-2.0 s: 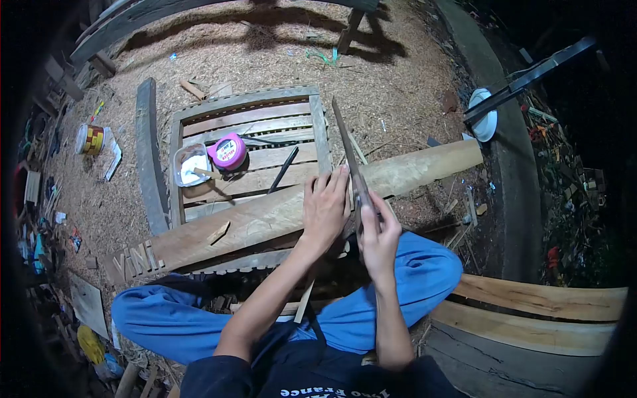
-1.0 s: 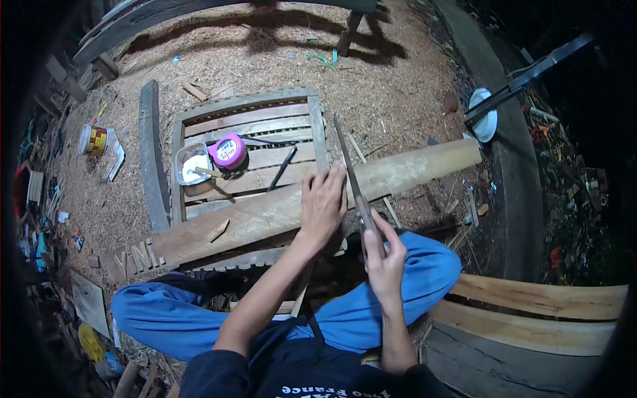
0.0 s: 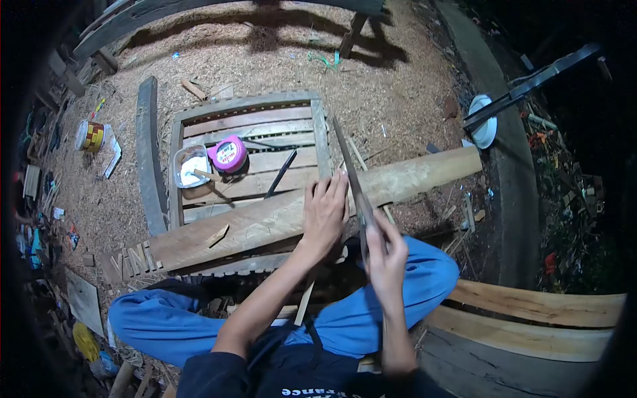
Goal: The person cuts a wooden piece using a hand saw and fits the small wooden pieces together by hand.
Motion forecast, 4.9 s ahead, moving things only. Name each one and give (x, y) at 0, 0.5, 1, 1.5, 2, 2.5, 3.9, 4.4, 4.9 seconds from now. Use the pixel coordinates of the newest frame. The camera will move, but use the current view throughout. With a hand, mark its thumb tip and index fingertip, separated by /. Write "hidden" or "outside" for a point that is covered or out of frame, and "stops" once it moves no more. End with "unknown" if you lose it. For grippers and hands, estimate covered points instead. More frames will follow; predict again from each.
hand saw with brown handle: (357, 194) (358, 179) (357, 183) (363, 180) (369, 157) (362, 163) (291, 150) stops
long thin wooden strip: (306, 298) (297, 304) (300, 301) (301, 301) (303, 301) (321, 191) (276, 226) (302, 230) (305, 226)
left hand: (344, 198)/(343, 172) (346, 197)/(344, 173) (345, 194)/(344, 172) (349, 199)/(351, 179) (349, 194)/(346, 174) (327, 197)/(320, 179) (244, 196)/(238, 177) (247, 190)/(243, 168) (266, 195)/(253, 162)
right hand: (369, 226)/(370, 213) (370, 211)/(371, 199) (370, 217)/(373, 205) (373, 205)/(374, 195) (375, 212)/(380, 193) (366, 213)/(376, 189) (252, 208)/(244, 172) (272, 213)/(265, 181) (281, 215)/(270, 179)

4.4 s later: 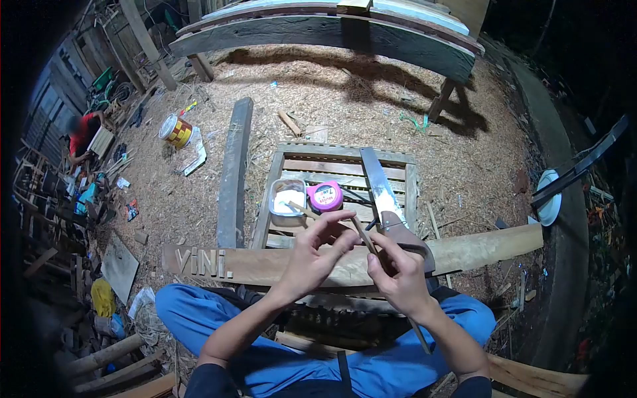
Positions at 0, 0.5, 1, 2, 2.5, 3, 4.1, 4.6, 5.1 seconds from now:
long thin wooden strip: (391, 282) (395, 279) (391, 281) (424, 274) (436, 260) (418, 247) (405, 255) (382, 282) (372, 294)
left hand: (354, 237)/(353, 217) (368, 246)/(362, 214) (358, 243)/(359, 227) (399, 292)/(407, 266) (384, 287)/(391, 269) (385, 284)/(390, 266) (396, 265)/(397, 245) (377, 232)/(374, 216) (369, 241)/(366, 234)
right hand: (368, 262)/(368, 233) (377, 265)/(377, 233) (372, 272)/(376, 244) (421, 278)/(418, 274) (412, 268)/(411, 263) (402, 258)/(403, 249) (406, 251)/(406, 236) (389, 262)/(389, 233) (390, 267)/(403, 245)

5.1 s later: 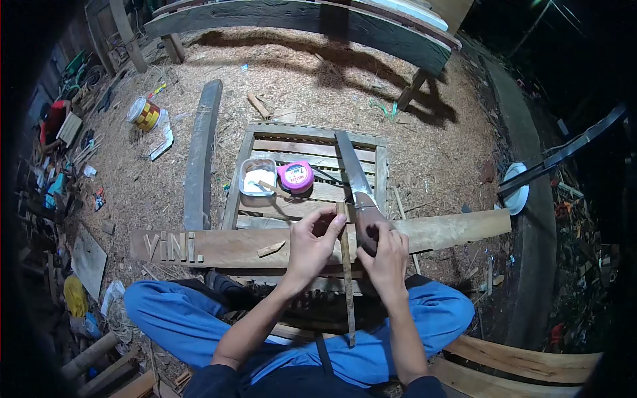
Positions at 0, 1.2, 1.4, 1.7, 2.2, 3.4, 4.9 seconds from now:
hand saw with brown handle: (360, 192) (420, 233) (416, 233) (414, 234) (416, 239) (403, 244) (403, 250)
long thin wooden strip: (347, 272) (347, 192) (365, 191) (369, 194) stops
left hand: (343, 218)/(340, 212) (395, 241)/(403, 236) (399, 240)/(406, 232) (403, 238)/(397, 228) (396, 246)/(391, 234) stops
right hand: (362, 246)/(375, 224) (414, 280)/(427, 278) (408, 281)/(421, 280) (408, 288)/(419, 286) (409, 295)/(419, 293) (395, 293)/(409, 272) (402, 304)/(412, 282)

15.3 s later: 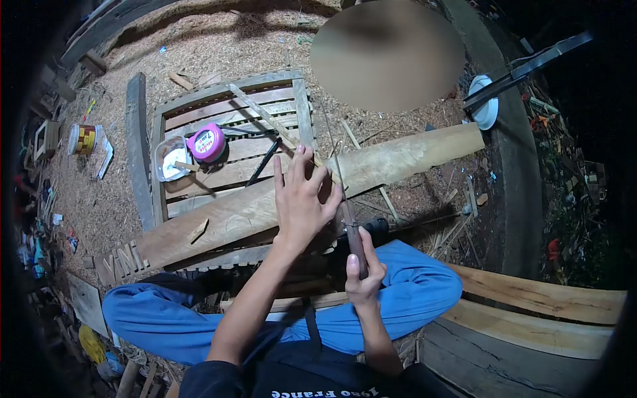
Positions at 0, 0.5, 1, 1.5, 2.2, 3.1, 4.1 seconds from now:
right hand: (350, 257)/(361, 230) (365, 259)/(373, 232) (365, 257)/(370, 229) (356, 254)/(364, 227) (349, 259)/(360, 231) (354, 259)/(363, 230) (356, 257)/(364, 230)

